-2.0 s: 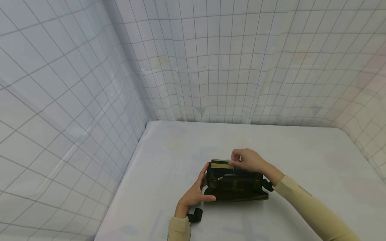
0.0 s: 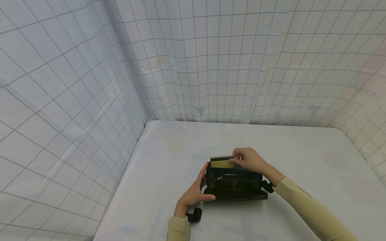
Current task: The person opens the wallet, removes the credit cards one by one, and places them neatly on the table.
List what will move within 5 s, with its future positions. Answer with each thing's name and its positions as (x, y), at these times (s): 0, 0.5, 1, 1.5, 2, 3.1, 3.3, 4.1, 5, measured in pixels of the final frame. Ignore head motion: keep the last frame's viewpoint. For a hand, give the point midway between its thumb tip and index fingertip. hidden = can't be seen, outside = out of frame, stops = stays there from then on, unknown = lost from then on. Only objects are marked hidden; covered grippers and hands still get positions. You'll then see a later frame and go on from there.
gold card with black stripe: (222, 162) (224, 159) (229, 156) (240, 150) (252, 148) (269, 157) (271, 159) (274, 160) (273, 161)
right hand: (225, 161) (227, 158) (231, 153) (243, 148) (255, 150) (272, 157) (274, 158) stops

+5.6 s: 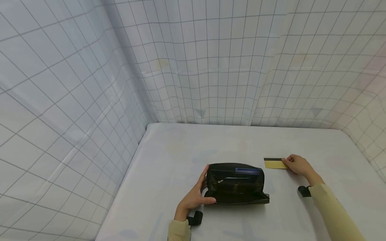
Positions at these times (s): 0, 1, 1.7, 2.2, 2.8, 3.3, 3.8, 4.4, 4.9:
right hand: (278, 162) (277, 162) (253, 165) (247, 174) (250, 172) (248, 172) (249, 174) (248, 172) (250, 169)

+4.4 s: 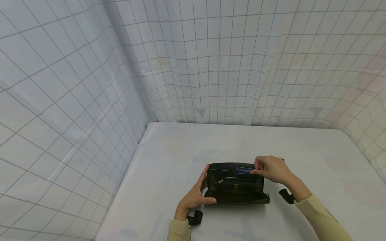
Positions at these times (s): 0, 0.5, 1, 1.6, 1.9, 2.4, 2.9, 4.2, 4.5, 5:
black zip wallet: (236, 183) hidden hidden (236, 183) (236, 183) (236, 183) (236, 184) (237, 191) stops
blue card: (247, 171) (248, 169) (249, 168) (253, 163) (255, 161) (256, 161) (265, 161) (303, 164) stops
right hand: (248, 172) (250, 169) (254, 172) (257, 170) (257, 169) (260, 166) (268, 163) (304, 163) stops

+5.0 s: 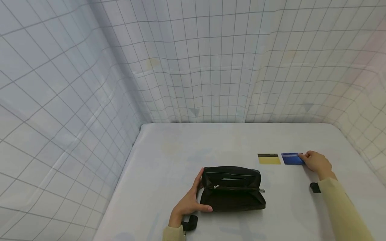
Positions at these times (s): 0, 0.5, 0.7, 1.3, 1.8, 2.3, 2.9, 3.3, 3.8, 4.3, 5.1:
right hand: (296, 158) (295, 158) (296, 158) (297, 159) (295, 156) (271, 145) (235, 159) (225, 174) (223, 173) (224, 172) (223, 175)

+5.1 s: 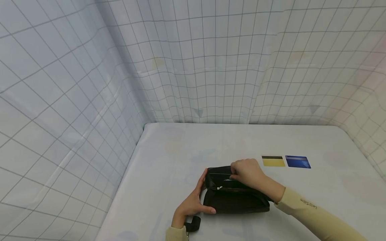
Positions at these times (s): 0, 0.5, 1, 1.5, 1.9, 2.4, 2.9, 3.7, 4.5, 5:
black card: (221, 175) (221, 175) (222, 176) (221, 176) (221, 176) (221, 176) (224, 174) (224, 173) (227, 171) (233, 168)
right hand: (226, 176) (226, 177) (225, 178) (223, 178) (223, 177) (224, 178) (226, 174) (229, 174) (229, 167) (233, 164)

